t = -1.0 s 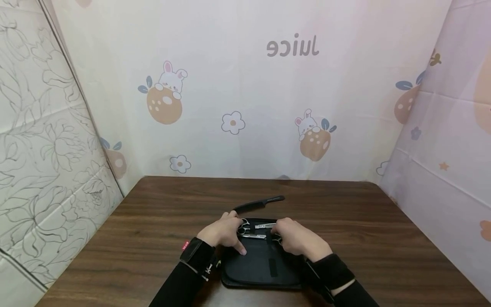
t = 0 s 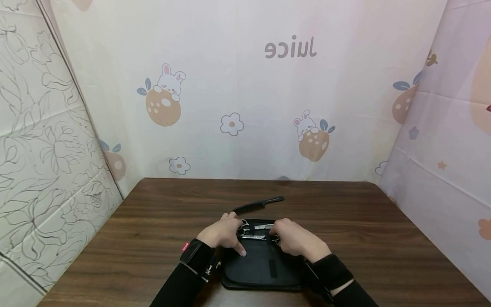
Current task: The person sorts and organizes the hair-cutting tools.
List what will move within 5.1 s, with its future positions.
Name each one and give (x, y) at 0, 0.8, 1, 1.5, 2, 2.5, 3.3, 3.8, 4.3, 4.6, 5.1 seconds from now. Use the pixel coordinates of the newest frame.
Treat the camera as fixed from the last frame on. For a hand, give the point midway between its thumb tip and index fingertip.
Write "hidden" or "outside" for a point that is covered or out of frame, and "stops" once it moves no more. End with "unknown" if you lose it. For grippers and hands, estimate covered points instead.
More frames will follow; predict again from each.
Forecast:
left hand: (253, 241) (253, 241) (252, 241) (253, 240) (247, 232) (240, 226) (237, 228) (236, 229) (237, 225) stops
right hand: (283, 241) (284, 243) (284, 244) (283, 241) (292, 228) (298, 227) (297, 232) (296, 232) (296, 229) stops

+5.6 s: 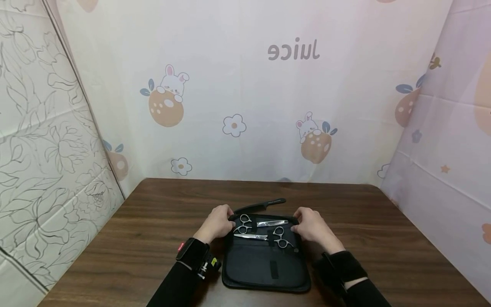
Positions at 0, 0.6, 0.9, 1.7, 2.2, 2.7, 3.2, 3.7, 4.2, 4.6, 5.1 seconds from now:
black handled comb: (259, 206) (259, 206) (259, 206) (259, 206) (259, 206) (258, 206) (256, 209) (260, 213) (262, 210) (261, 215) (259, 219)
right hand: (302, 225) (301, 224) (300, 226) (295, 217) (280, 201) (270, 205) (269, 211) (274, 216) (276, 213) (274, 219) (275, 226)

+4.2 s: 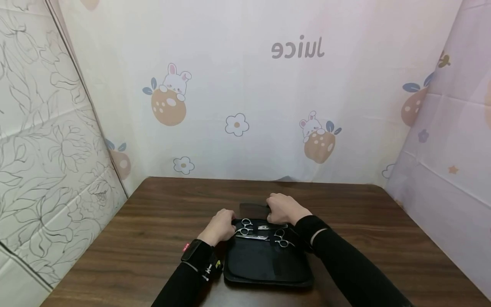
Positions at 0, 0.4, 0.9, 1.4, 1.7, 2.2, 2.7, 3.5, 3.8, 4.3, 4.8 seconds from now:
black handled comb: (265, 211) (263, 215) (262, 220) (261, 225) (261, 226) (261, 225) (261, 228) (261, 232) (260, 233) (260, 237) (258, 240)
left hand: (243, 224) (242, 225) (243, 225) (243, 225) (240, 226) (257, 213) (269, 232) (266, 236) (265, 237) (261, 239) (260, 242)
right hand: (279, 213) (277, 220) (277, 227) (277, 232) (277, 233) (278, 232) (276, 236) (269, 236) (268, 237) (279, 244) (285, 249)

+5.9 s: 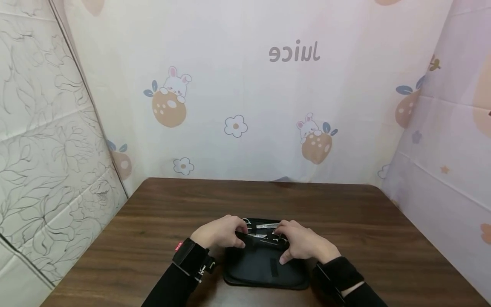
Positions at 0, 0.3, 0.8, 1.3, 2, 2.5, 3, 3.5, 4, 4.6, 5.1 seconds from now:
black handled comb: (253, 241) (250, 243) (244, 249) (243, 251) (248, 255) (249, 255) (243, 256) (240, 257) (237, 259) stops
left hand: (254, 243) (250, 244) (243, 250) (241, 257) (246, 261) (248, 261) (241, 260) (237, 262) (233, 265) (234, 266) (236, 266)

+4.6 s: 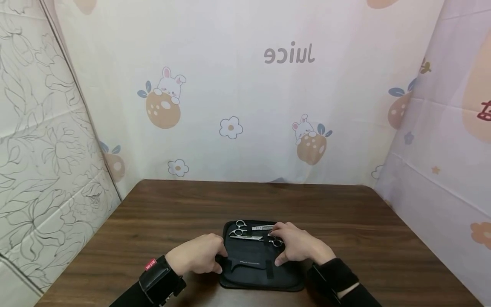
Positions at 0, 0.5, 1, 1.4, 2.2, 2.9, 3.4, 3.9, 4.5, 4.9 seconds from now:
black handled comb: (234, 263) (234, 263) (240, 265) (242, 266) (248, 267) (252, 266) (253, 266) (259, 266) stops
left hand: (230, 268) (232, 268) (238, 272) (240, 273) (246, 273) (249, 273) (250, 273) (257, 274) (245, 271) (243, 271)

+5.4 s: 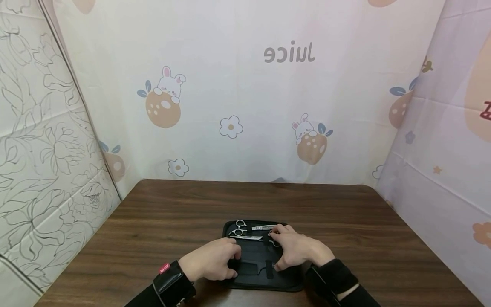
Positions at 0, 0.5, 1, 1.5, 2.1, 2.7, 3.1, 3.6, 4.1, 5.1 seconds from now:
left hand: (243, 271) (247, 271) (245, 272) (240, 270) (242, 272) (245, 272) (244, 271) (238, 272) (242, 269) (236, 222)
right hand: (280, 253) (279, 253) (279, 253) (279, 254) (280, 254) (279, 254) (279, 254) (279, 254) (279, 253) (278, 239)

